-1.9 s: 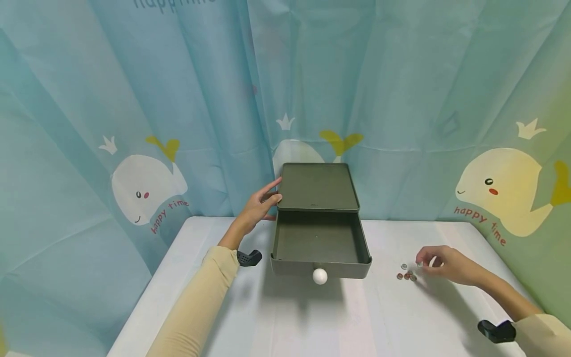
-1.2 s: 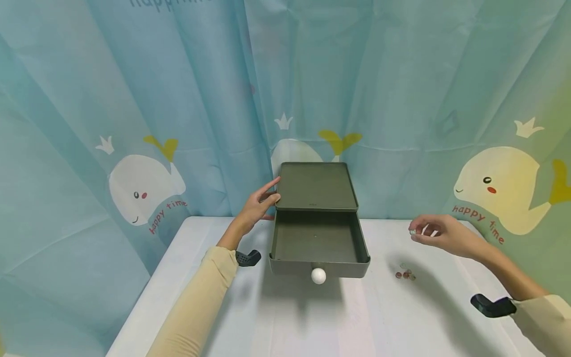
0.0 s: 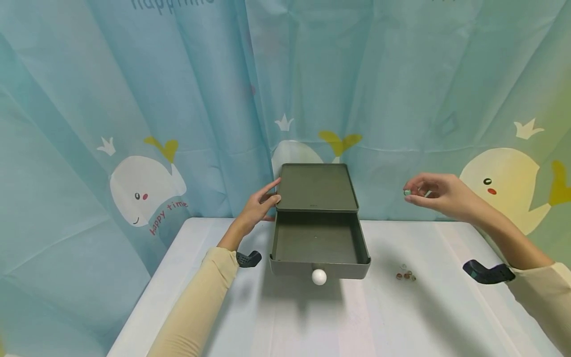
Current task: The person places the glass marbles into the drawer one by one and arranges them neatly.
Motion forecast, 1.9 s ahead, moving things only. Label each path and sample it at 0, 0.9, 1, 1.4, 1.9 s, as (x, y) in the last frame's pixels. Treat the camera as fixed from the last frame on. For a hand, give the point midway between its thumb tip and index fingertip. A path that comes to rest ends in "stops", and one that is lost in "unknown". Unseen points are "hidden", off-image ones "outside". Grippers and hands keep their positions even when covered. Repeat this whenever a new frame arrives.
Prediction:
green glass marble: (407, 192) (385, 191) (380, 191) (357, 193) (330, 196)
right hand: (408, 198) (386, 196) (381, 195) (358, 199) (332, 203)

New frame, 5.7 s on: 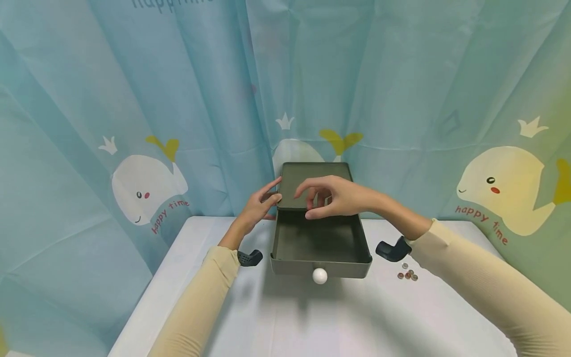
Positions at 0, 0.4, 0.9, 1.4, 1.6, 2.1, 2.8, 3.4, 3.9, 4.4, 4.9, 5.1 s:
right hand: (301, 210) (320, 204) (352, 197) (377, 203) (384, 204) (396, 211) (412, 243) (418, 263) (418, 273) (416, 277) stops

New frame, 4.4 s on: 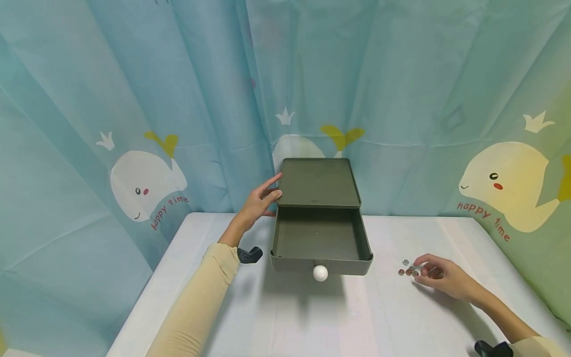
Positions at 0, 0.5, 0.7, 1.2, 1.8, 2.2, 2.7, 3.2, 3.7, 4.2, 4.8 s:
red glass marble: (415, 274) (415, 274) (415, 274) (416, 273) (415, 272) (416, 273) (417, 273) (417, 261) (419, 246) (419, 245) (424, 233)
right hand: (417, 274) (417, 275) (417, 275) (416, 277) (417, 277) (417, 277) (417, 277) (419, 264) (419, 250) (420, 248) (425, 238)

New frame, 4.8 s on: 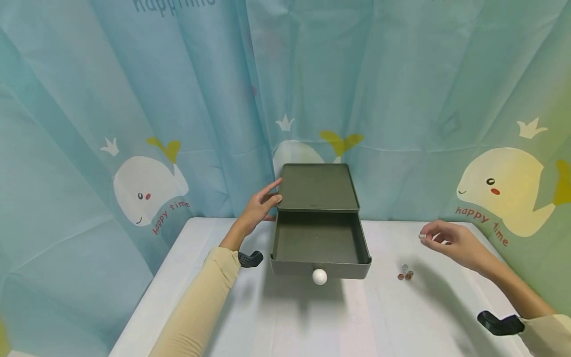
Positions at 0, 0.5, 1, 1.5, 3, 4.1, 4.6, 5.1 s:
red glass marble: (422, 236) (420, 226) (415, 219) (402, 210) (324, 206) (281, 224) stops
right hand: (423, 242) (421, 232) (416, 225) (404, 217) (326, 211) (284, 228) (284, 231) (283, 232)

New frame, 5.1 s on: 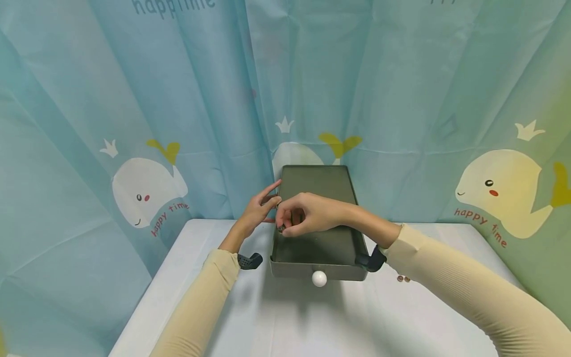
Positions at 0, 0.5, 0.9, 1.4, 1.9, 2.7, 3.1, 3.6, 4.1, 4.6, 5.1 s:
red glass marble: (281, 229) (282, 229) (283, 229) (284, 228) (284, 258) stops
right hand: (283, 234) (283, 234) (284, 234) (285, 233) (283, 232) (288, 220) (302, 217) (323, 211) (344, 207) (367, 210) (382, 215)

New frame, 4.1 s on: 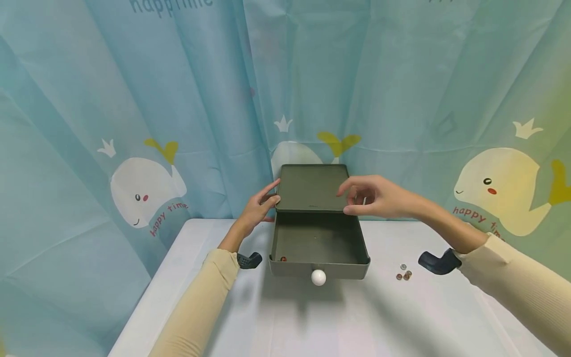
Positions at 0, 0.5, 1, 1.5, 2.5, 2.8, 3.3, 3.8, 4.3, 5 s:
right hand: (343, 206) (366, 209) (381, 214) (395, 222) (402, 250) (404, 256) (409, 266) (412, 273) (410, 277) (409, 278)

